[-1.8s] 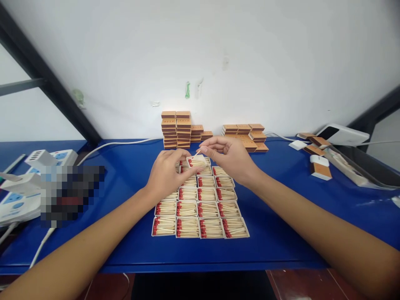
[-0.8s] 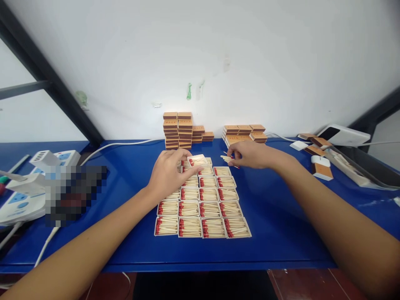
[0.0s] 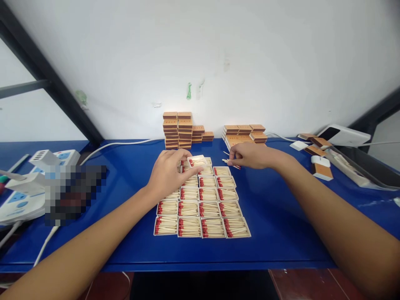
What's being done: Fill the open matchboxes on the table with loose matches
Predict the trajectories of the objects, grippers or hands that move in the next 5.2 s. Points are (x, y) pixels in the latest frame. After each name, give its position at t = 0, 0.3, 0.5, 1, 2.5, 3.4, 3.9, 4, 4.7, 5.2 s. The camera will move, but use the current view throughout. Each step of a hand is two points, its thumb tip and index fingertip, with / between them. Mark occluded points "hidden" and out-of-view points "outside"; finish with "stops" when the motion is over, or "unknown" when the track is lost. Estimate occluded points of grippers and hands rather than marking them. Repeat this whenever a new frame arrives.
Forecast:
small bunch of matches: (227, 155) (227, 154) (226, 155) (208, 149) (198, 151) (200, 155) (202, 153) (200, 151) (198, 155) (198, 163)
right hand: (227, 164)/(236, 166) (227, 162)/(236, 164) (227, 160)/(235, 162) (205, 152)/(210, 157) (199, 150)/(203, 154) (201, 150)/(203, 154) (203, 146)/(204, 151) (203, 144)/(202, 147) (202, 151)/(203, 154) (198, 160)/(200, 161)

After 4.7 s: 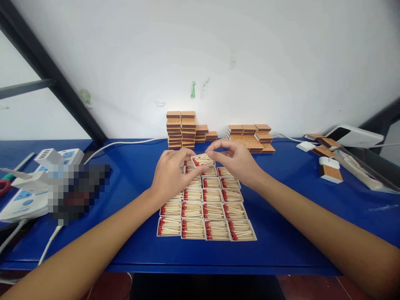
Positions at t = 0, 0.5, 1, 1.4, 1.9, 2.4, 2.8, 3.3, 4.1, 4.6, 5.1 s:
small bunch of matches: (202, 156) (202, 163) (203, 165) hidden hidden hidden hidden hidden hidden hidden hidden
right hand: (207, 152)/(207, 154) (202, 160)/(204, 161) (202, 162)/(204, 163) (207, 152)/(211, 157) (205, 151)/(210, 155) (203, 159)/(209, 162) (204, 156)/(211, 160) (204, 158)/(210, 162) (204, 161)/(208, 166) (201, 164)/(209, 170) (202, 168)/(207, 170)

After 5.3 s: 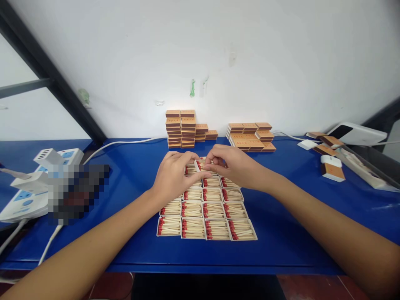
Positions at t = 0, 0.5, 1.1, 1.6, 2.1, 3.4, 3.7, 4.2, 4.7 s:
small bunch of matches: hidden hidden (235, 164) (235, 164) hidden (204, 154) (206, 157) (205, 161) hidden
right hand: (204, 166)/(208, 169) (210, 158)/(214, 160) (224, 145)/(227, 148) (235, 166)/(236, 163) unknown

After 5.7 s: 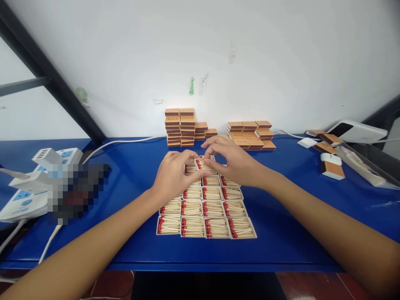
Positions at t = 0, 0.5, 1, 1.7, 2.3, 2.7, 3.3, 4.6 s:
open matchbox tray with matches: (204, 164) (201, 158) (202, 159) (203, 162) (202, 159) (201, 159) (202, 160) (199, 157)
single matchstick: hidden (235, 162) (228, 158) (217, 153) (202, 152) hidden hidden hidden
single matchstick: (231, 151) (231, 151) (231, 151) hidden hidden hidden (230, 149) (201, 154)
left hand: (210, 171)/(199, 160) (204, 165)/(194, 157) (207, 167)/(195, 158) (209, 170)/(196, 159) (207, 166)/(195, 157) (208, 165)/(195, 157) (208, 168)/(195, 158) (205, 163)/(193, 156)
right hand: (207, 160)/(207, 163) (235, 157)/(237, 157) unknown

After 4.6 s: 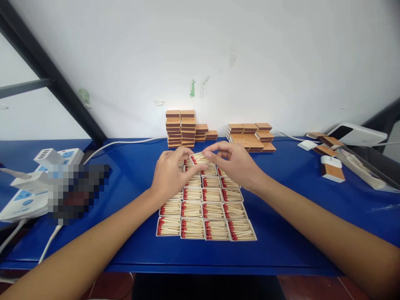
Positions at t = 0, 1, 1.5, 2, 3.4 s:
open matchbox tray with matches: (199, 158) (221, 156) (221, 160) hidden (221, 163)
left hand: (205, 165)/(194, 158) (285, 197)/(272, 217) unknown
right hand: (203, 153)/(203, 155) (225, 160)/(223, 155) (222, 159)/(221, 159) (222, 149)/(218, 152) (212, 145)/(215, 139)

